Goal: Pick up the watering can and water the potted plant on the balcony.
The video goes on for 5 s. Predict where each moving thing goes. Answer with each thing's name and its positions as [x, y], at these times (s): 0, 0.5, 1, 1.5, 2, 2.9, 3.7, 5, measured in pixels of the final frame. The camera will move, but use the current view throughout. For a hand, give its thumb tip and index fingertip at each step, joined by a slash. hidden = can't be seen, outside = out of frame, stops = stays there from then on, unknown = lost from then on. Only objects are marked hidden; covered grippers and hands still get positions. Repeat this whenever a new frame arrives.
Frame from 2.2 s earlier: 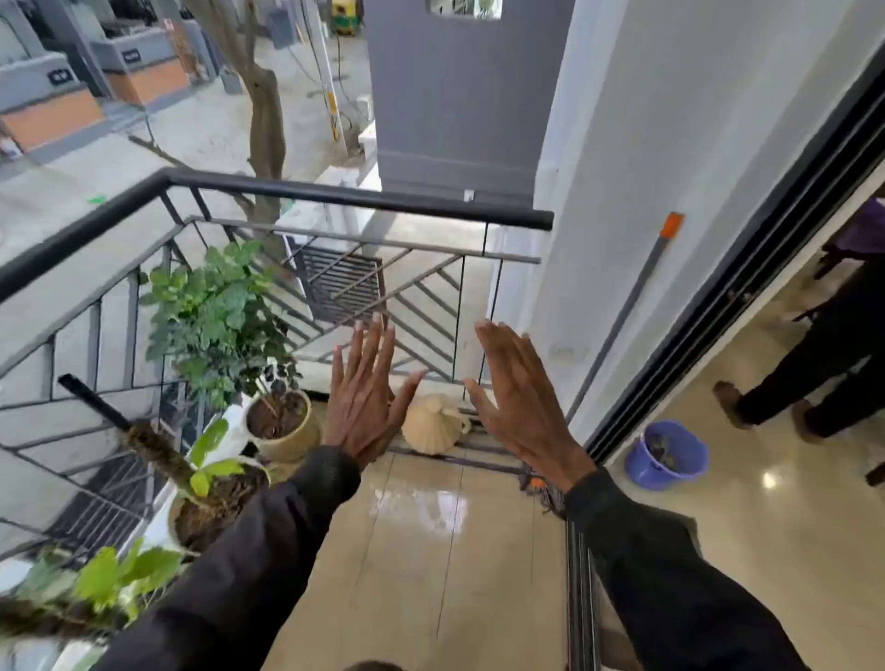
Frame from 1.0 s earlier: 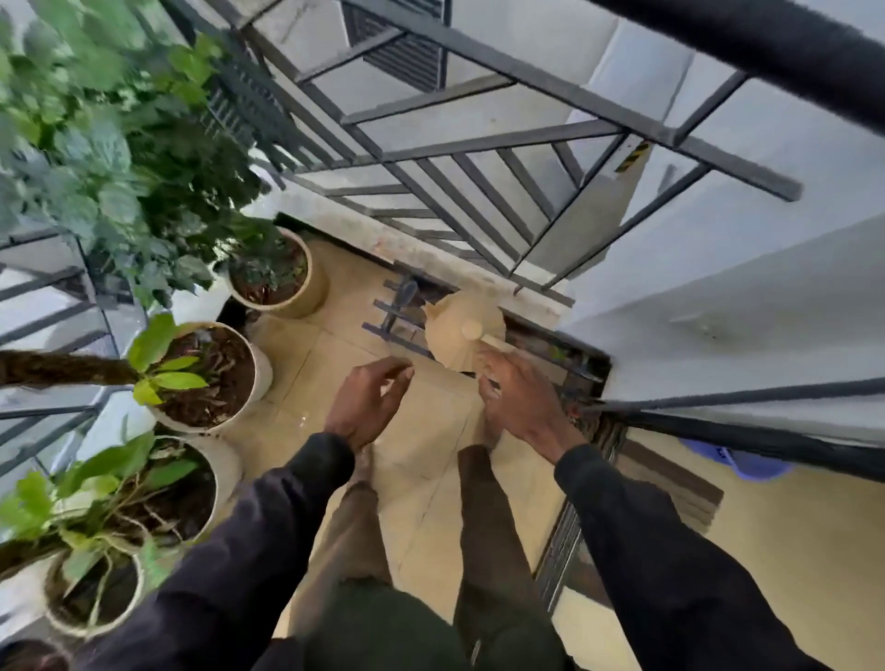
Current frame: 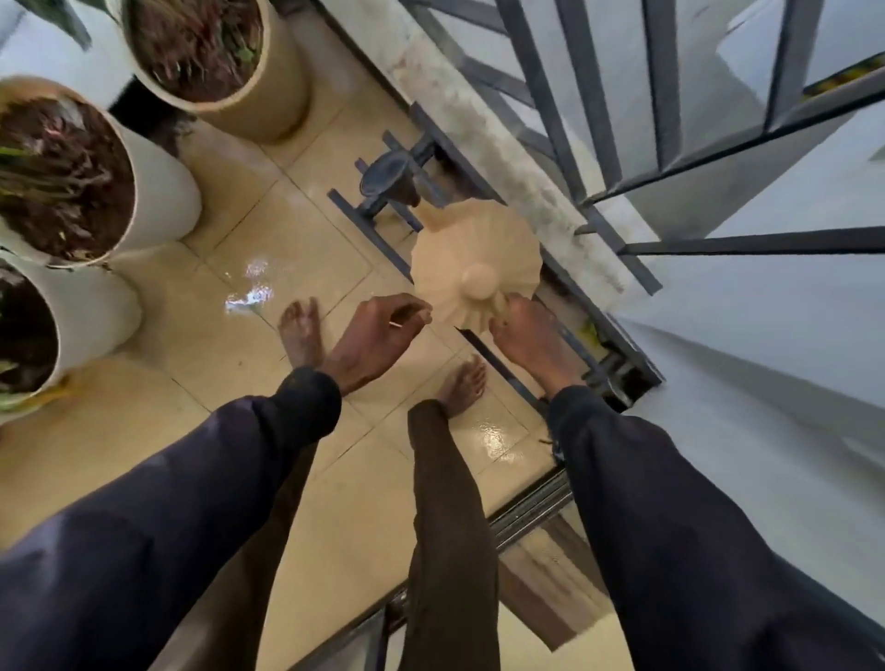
beige watering can: [476, 263] [468, 275] [414, 277] [313, 227] [273, 184] [231, 195] [222, 167] [235, 132]
left hand: [427, 314]/[431, 312] [396, 317]/[403, 318] [318, 324]/[315, 302] [184, 259]/[213, 238] [119, 190]/[182, 193] [36, 196]/[137, 189] [28, 166]/[140, 173] [51, 144]/[134, 164]
right hand: [497, 319]/[500, 317] [471, 302]/[478, 303] [370, 293]/[388, 283] [152, 155]/[197, 173] [46, 67]/[103, 97] [3, 74]/[43, 122] outside outside

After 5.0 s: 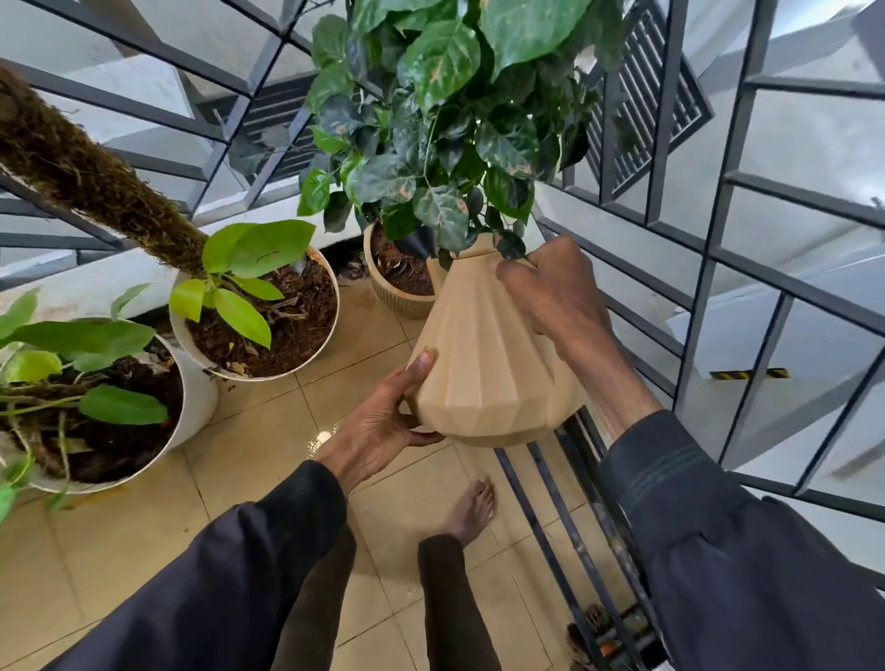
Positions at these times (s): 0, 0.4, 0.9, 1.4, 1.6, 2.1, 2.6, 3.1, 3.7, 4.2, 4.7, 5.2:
beige watering can: [487, 357] [501, 354] [507, 353] [502, 356] [495, 355] [493, 355] [491, 362] [488, 366] [487, 364] [483, 369] [481, 376] [460, 383]
left hand: [431, 362]/[436, 370] [446, 362]/[446, 372] [449, 364]/[449, 376] [459, 369]/[448, 374] [445, 367]/[442, 372] [442, 367]/[442, 369] [444, 369]/[440, 366] [444, 369]/[438, 361] [446, 369]/[438, 361] [446, 368]/[434, 359] [427, 366]/[427, 363] [403, 373]/[393, 362]
right hand: [500, 259]/[526, 277] [508, 252]/[529, 278] [512, 261]/[527, 272] [518, 277]/[523, 302] [515, 279]/[520, 303] [515, 283]/[523, 309] [516, 307]/[525, 337] [517, 318]/[526, 346] [522, 322]/[530, 347] [520, 334]/[533, 359] [515, 353]/[526, 381] [494, 383]/[491, 392]

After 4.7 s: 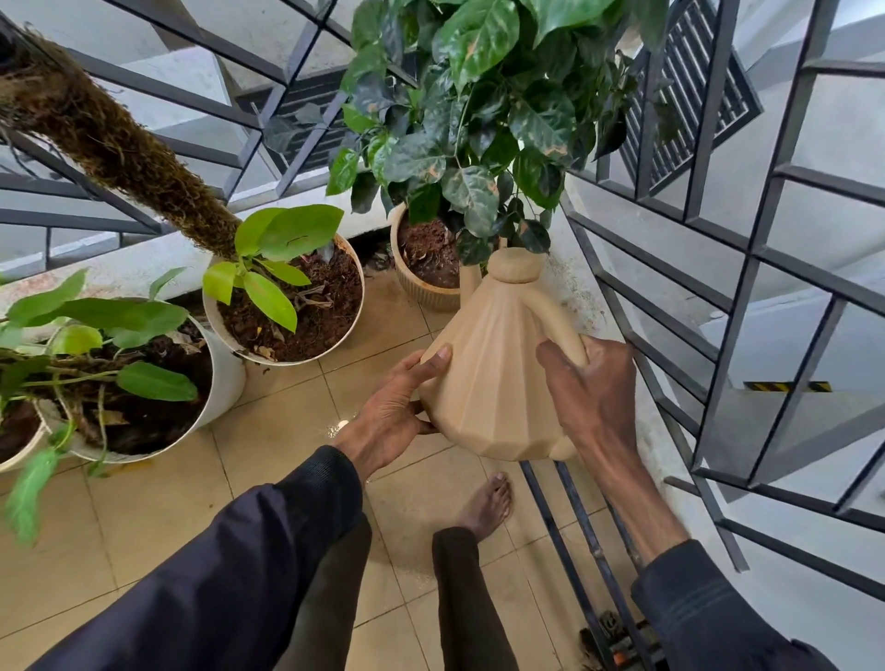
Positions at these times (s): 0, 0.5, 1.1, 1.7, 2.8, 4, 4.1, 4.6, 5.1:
beige watering can: [505, 369] [482, 375] [449, 395] [320, 445] [186, 484] [232, 454] [234, 454] [222, 460] [249, 444]
left hand: [450, 357]/[450, 354] [425, 363]/[416, 352] [390, 379]/[387, 374] [278, 463]/[293, 428] [144, 501]/[212, 460] [184, 482]/[232, 471] [186, 482]/[234, 471] [155, 498]/[232, 470] [201, 475]/[230, 454]
right hand: [542, 347]/[551, 376] [518, 377]/[514, 385] [473, 396]/[479, 419] [319, 438]/[335, 436] [122, 432]/[154, 487] [180, 372]/[205, 410] [181, 372]/[203, 412] [185, 379]/[208, 415] [226, 371]/[242, 412]

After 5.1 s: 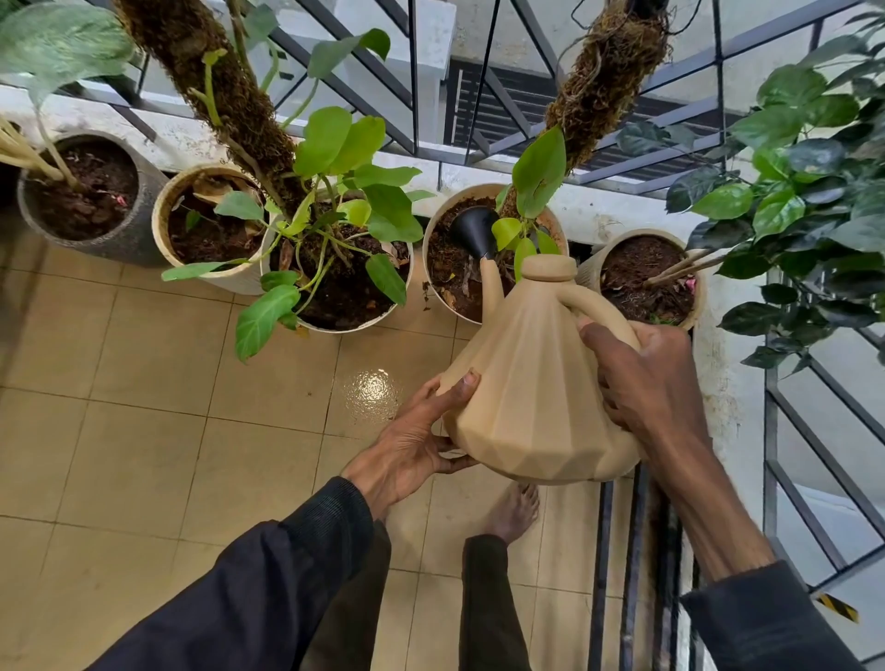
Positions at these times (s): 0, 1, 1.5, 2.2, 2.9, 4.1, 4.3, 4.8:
beige watering can: [539, 383] [550, 383] [551, 391] [551, 402] [548, 404] [503, 407] [502, 415] [495, 428]
left hand: [478, 384]/[467, 376] [486, 387]/[465, 372] [486, 394]/[466, 378] [486, 403]/[466, 384] [486, 405]/[464, 388] [463, 382]/[436, 351] [458, 387]/[438, 355] [450, 412]/[428, 374]
right hand: [583, 318]/[590, 359] [597, 328]/[616, 371] [600, 337]/[615, 380] [601, 349]/[618, 396] [603, 359]/[608, 399] [568, 417]/[556, 428] [567, 432]/[561, 455] [551, 451]/[551, 487]

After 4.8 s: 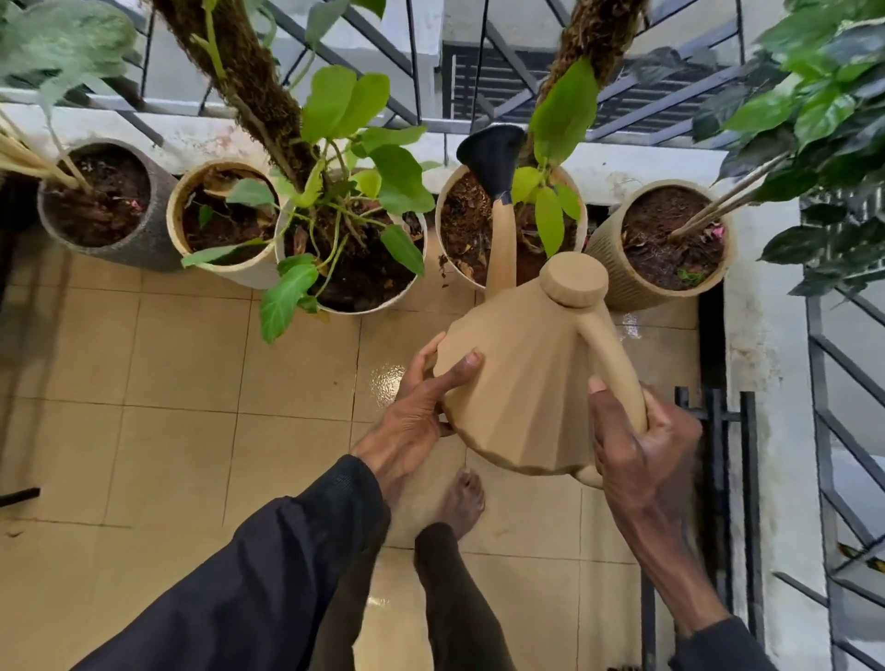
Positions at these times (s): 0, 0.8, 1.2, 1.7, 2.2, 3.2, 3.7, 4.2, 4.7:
beige watering can: [534, 374] [392, 430] [355, 422] [361, 401] [365, 398] [364, 400] [357, 401] [347, 404] [347, 404]
left hand: [485, 362]/[456, 335] [346, 414]/[352, 393] [312, 422]/[334, 404] [314, 401]/[329, 398] [319, 400]/[332, 398] [311, 405]/[328, 398] [306, 405]/[326, 400] [302, 409]/[320, 403] [301, 408]/[319, 403]
right hand: [599, 384]/[601, 423] [416, 419]/[432, 453] [372, 373]/[381, 396] [374, 333]/[394, 375] [377, 332]/[386, 373] [378, 332]/[381, 368] [369, 333]/[372, 369] [356, 332]/[351, 366] [353, 333]/[353, 370]

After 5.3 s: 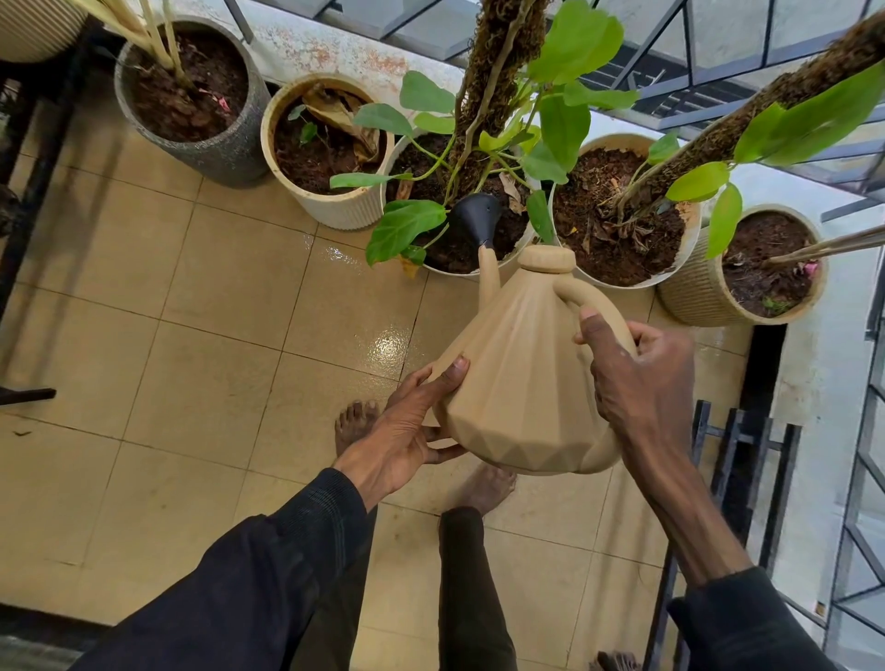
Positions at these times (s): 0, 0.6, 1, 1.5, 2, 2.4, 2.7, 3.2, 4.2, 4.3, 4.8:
beige watering can: [528, 371] [529, 370] [528, 374] [531, 378] [537, 374] [545, 370] [556, 367] [568, 368] [531, 351] [515, 341] [409, 286]
left hand: [469, 366]/[451, 363] [470, 365]/[450, 362] [469, 371]/[449, 364] [469, 376]/[451, 366] [478, 370]/[457, 368] [482, 363]/[459, 367] [489, 363]/[473, 368] [493, 370]/[483, 370] [454, 347]/[428, 334] [441, 335]/[415, 322] [342, 268]/[339, 255]
right hand: [588, 301]/[582, 336] [588, 301]/[581, 337] [591, 305]/[584, 335] [594, 309]/[587, 349] [603, 291]/[596, 339] [611, 278]/[608, 334] [620, 271]/[616, 330] [640, 274]/[631, 334] [605, 305]/[598, 347] [584, 298]/[586, 357] [469, 263]/[475, 329]

